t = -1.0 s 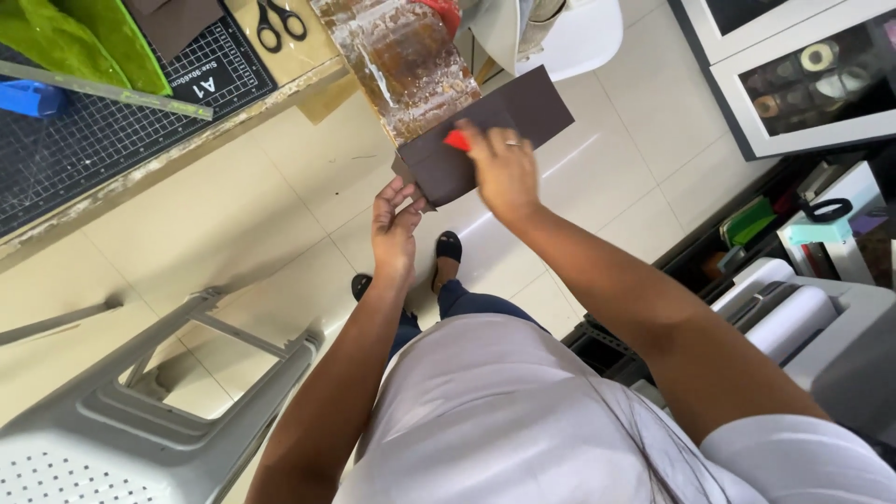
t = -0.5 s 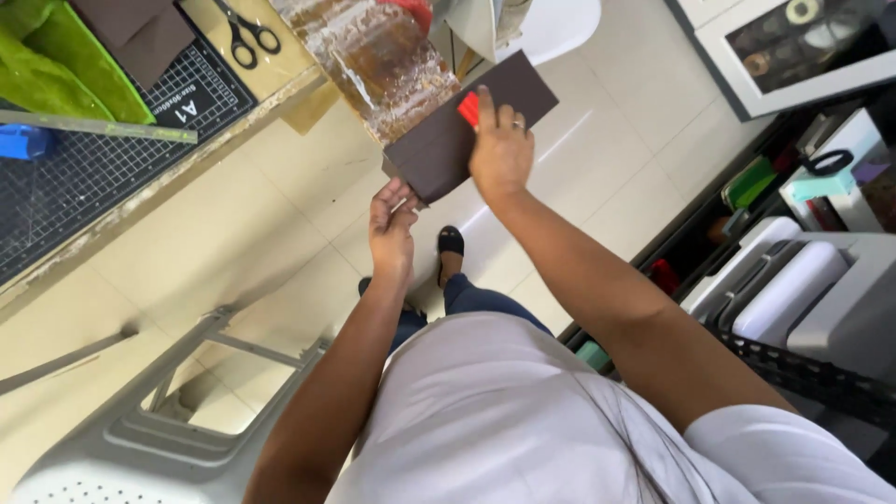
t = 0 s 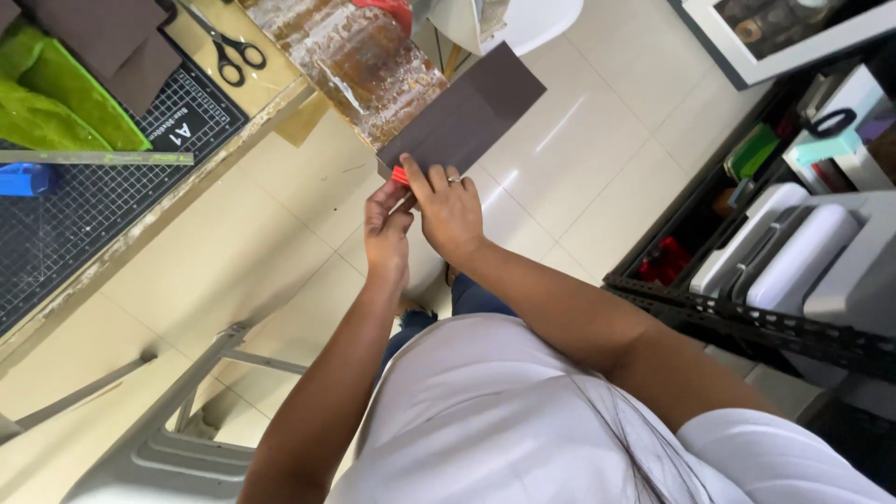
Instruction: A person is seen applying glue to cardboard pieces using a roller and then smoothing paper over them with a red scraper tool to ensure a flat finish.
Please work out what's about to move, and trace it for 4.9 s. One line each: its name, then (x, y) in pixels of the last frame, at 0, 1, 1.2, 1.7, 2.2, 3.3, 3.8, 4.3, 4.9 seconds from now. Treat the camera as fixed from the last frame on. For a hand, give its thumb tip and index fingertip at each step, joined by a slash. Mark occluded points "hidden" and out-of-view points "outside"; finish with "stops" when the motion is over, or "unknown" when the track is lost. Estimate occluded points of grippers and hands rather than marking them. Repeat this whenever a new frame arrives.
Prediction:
red scraper: (402, 175) (452, 128) (442, 127) (475, 116) (508, 116) (472, 130) (461, 104) (454, 104) (407, 147)
left hand: (409, 218)/(391, 180) (406, 216)/(391, 184) (405, 219)/(389, 185) (406, 217)/(392, 185) (458, 175)/(442, 150) (464, 167)/(452, 144) (467, 162)/(451, 144) (465, 162)/(449, 144) (464, 163)/(448, 150)
right hand: (428, 181)/(418, 143) (459, 151)/(458, 124) (458, 146)/(455, 109) (473, 145)/(474, 114) (502, 112)/(509, 93) (487, 117)/(474, 117) (477, 100)/(465, 96) (462, 100)/(451, 94) (418, 139)/(395, 125)

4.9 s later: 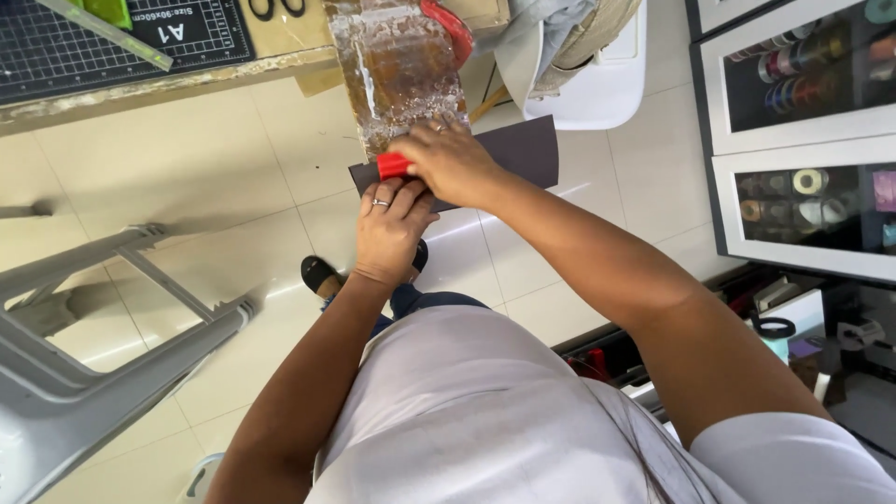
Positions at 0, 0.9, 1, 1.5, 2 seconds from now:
red scraper: (395, 165) (441, 170) (468, 165) (448, 171) (483, 168)
left hand: (441, 211)/(431, 191) (419, 209)/(419, 194) (417, 212)/(418, 194) (413, 218)/(416, 192) (392, 230)/(341, 169)
right hand: (410, 163)/(393, 139) (453, 188)/(460, 150) (468, 183)/(476, 146) (472, 188)/(474, 150) (481, 183)/(496, 148)

